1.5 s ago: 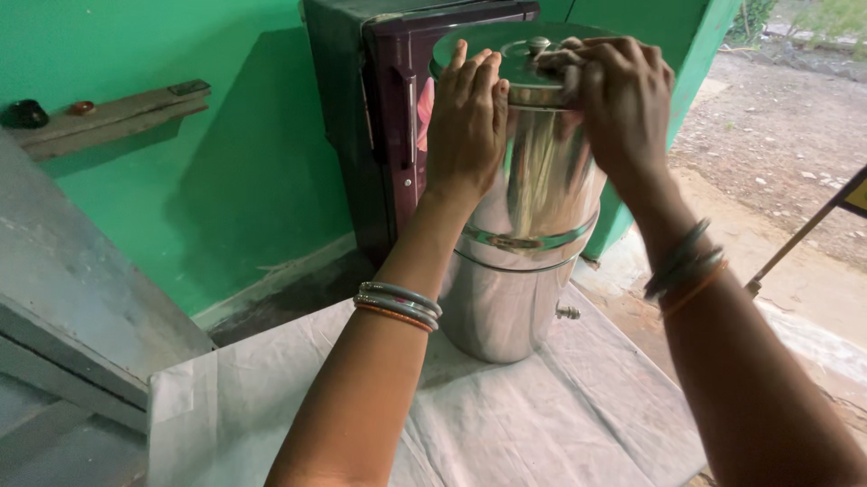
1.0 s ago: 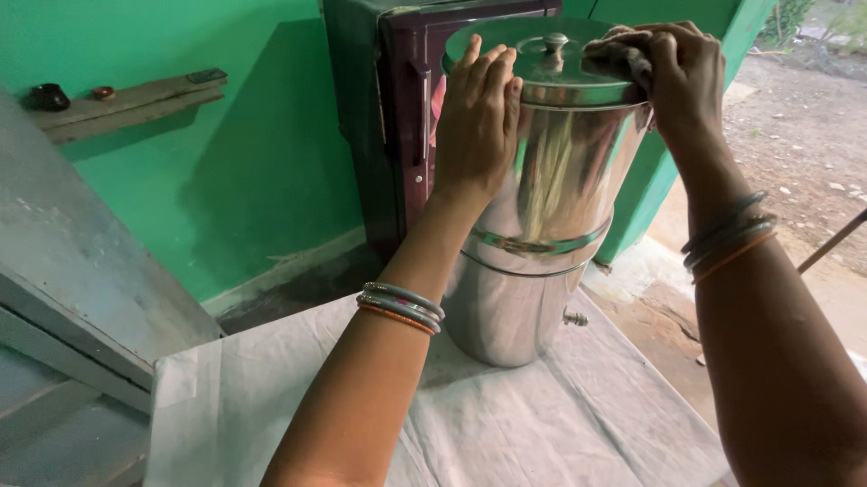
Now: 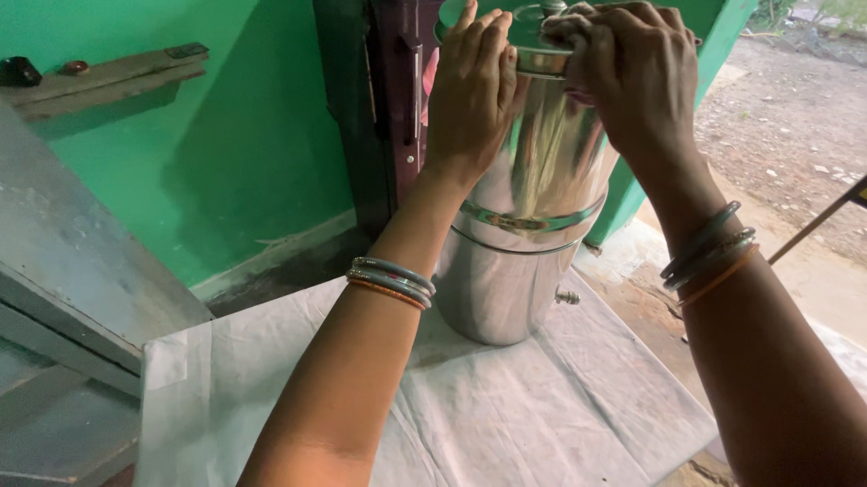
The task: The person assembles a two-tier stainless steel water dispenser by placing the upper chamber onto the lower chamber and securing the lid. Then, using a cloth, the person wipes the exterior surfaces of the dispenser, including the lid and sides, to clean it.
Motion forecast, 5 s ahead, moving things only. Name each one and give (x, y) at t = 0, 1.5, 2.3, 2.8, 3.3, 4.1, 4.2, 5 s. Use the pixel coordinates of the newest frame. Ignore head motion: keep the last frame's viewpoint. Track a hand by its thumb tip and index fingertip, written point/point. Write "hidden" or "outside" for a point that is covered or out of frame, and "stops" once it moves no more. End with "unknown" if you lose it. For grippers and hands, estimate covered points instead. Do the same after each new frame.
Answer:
pinkish-purple wiping cloth: (572, 41) (553, 41) (557, 44) (594, 41) (632, 34) (582, 31) (576, 31) (593, 23)
left hand: (509, 50)/(505, 16) (502, 83)/(490, 19) (484, 96)/(489, 21) (493, 96)/(491, 18) (494, 96)/(493, 15) (484, 61)/(475, 9) (483, 53)/(469, 6) (484, 74)/(469, 23)
right hand: (613, 40)/(602, 32) (576, 53)/(579, 44) (590, 52)/(582, 48) (624, 26)/(610, 49) outside/(650, 16) (589, 25)/(589, 43) (581, 25)/(581, 45) (600, 11)/(596, 8)

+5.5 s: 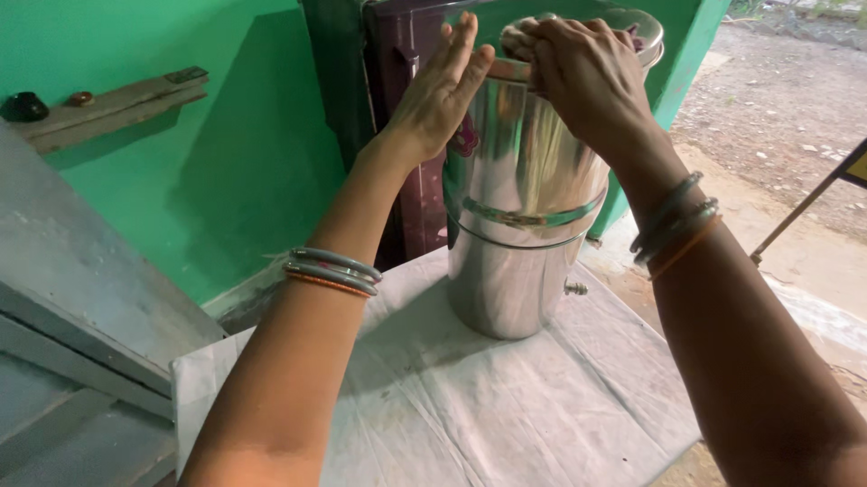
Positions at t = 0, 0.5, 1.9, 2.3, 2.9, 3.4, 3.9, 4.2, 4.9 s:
pinkish-purple wiping cloth: (528, 41) (580, 34) (510, 67) (539, 57) (533, 50) (531, 52) (512, 38) (521, 55) (521, 59)
left hand: (482, 62)/(463, 16) (470, 78)/(454, 36) (478, 55)/(482, 21) (524, 67)/(530, 28) (515, 41)/(509, 35) (509, 42)/(499, 45) (501, 21)/(490, 28) (505, 63)/(507, 46) (503, 57)/(496, 49)
right hand: (543, 45)/(539, 37) (603, 30)/(596, 30) (550, 25)/(553, 32) (622, 35)/(611, 49) (620, 41)/(613, 34) (620, 40)/(613, 46) (602, 48)/(594, 17) (611, 51)/(605, 8) (611, 57)/(600, 15)

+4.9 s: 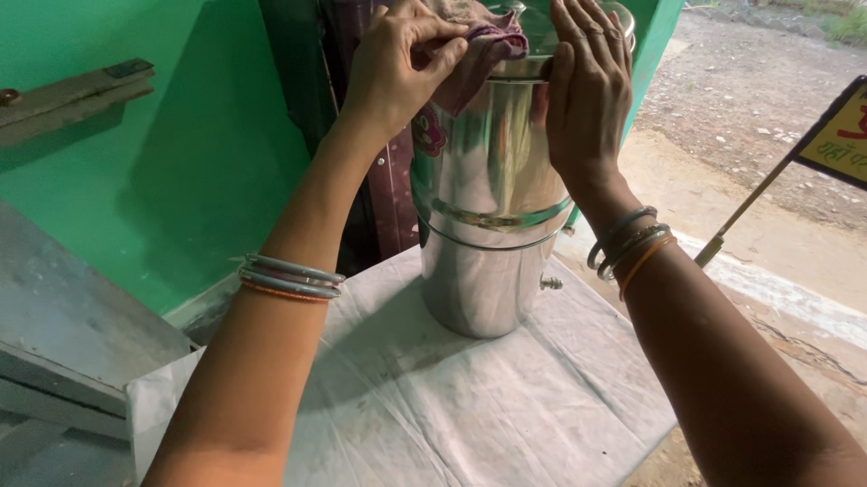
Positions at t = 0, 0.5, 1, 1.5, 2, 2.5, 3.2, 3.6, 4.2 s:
pinkish-purple wiping cloth: (480, 43) (486, 27) (481, 36) (474, 46) (452, 18) (465, 23) (455, 26) (461, 26) (450, 21)
left hand: (460, 41)/(453, 33) (471, 11)/(461, 17) unknown
right hand: (571, 40)/outside (565, 46)/(553, 1) (564, 45)/(551, 5) (559, 37)/(551, 5) (533, 54)/(524, 1) (546, 52)/(533, 4) stops

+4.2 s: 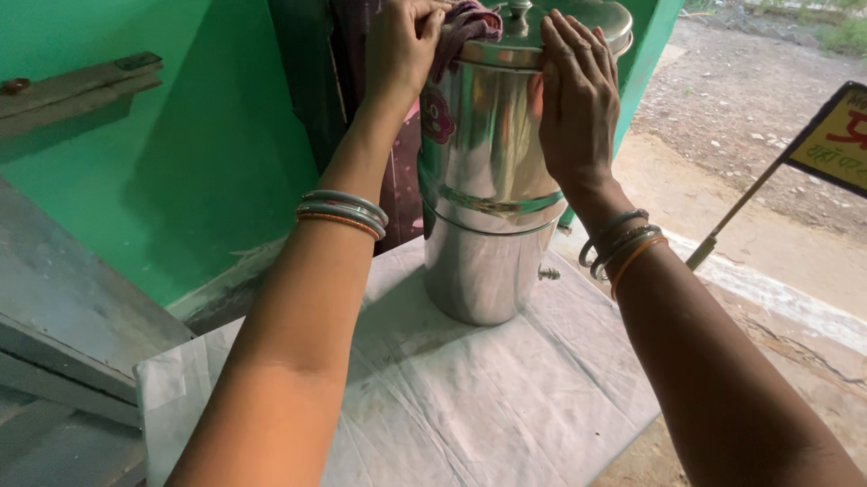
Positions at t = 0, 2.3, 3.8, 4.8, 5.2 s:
pinkish-purple wiping cloth: (463, 27) hidden (584, 33) (527, 5) outside
right hand: (554, 59)/(548, 16) (574, 60)/(563, 16) (611, 11)/(602, 9) (543, 7)/(532, 6) (536, 6)/outside

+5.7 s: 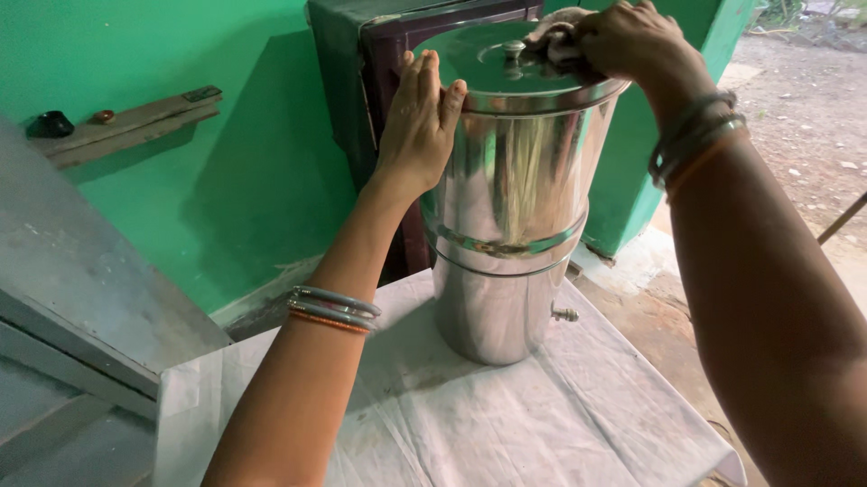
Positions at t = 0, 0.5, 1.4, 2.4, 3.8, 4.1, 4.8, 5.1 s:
pinkish-purple wiping cloth: (561, 38) (538, 76) (440, 56) (501, 92) (497, 25) (545, 30) (591, 65) (607, 75)
left hand: (459, 84)/(428, 51) (406, 91)/(374, 45) (379, 93)/(357, 48) (442, 89)/(414, 41) (469, 100)/(435, 53) (469, 99)/(436, 52) (473, 101)/(444, 55) (482, 96)/(457, 39)
right hand: (580, 42)/(585, 44) (565, 69)/(555, 80) (459, 57)/(458, 59) (523, 88)/(507, 73) (514, 36)/(513, 32) (567, 42)/(567, 36) (593, 70)/(591, 52) (610, 98)/(612, 65)

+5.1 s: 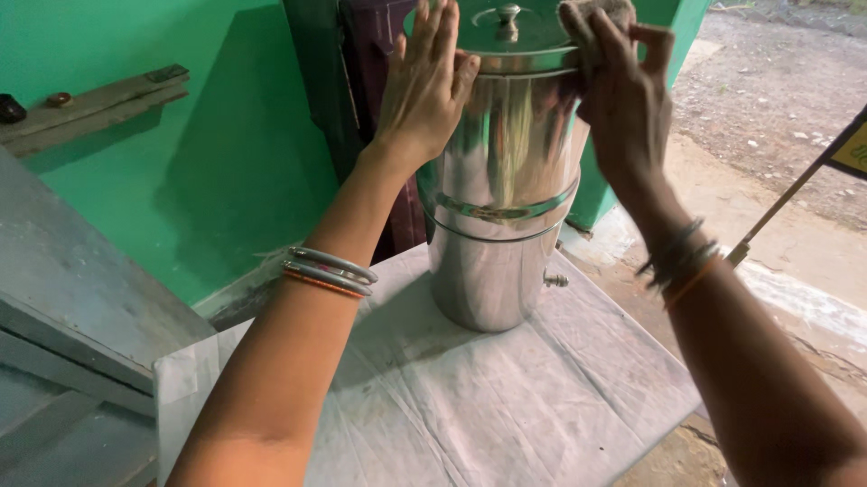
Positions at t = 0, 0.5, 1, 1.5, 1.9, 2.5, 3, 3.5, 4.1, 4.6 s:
pinkish-purple wiping cloth: (596, 32) (605, 50) (616, 47) (546, 71) (595, 46) (617, 49) (573, 60) (554, 79) (587, 54) (612, 18)
left hand: (475, 57)/outside (484, 60)/(462, 4) (483, 61)/(460, 4) (480, 64)/(456, 5) (471, 64)/(455, 8) (478, 68)/(463, 15) stops
right hand: (599, 54)/(600, 23) (609, 62)/(616, 19) (608, 58)/(626, 4) (532, 121)/(550, 72) (583, 79)/(611, 25) (613, 63)/(630, 17) (570, 92)/(591, 50) (540, 117)/(559, 74) (574, 100)/(596, 44) (614, 55)/(617, 1)

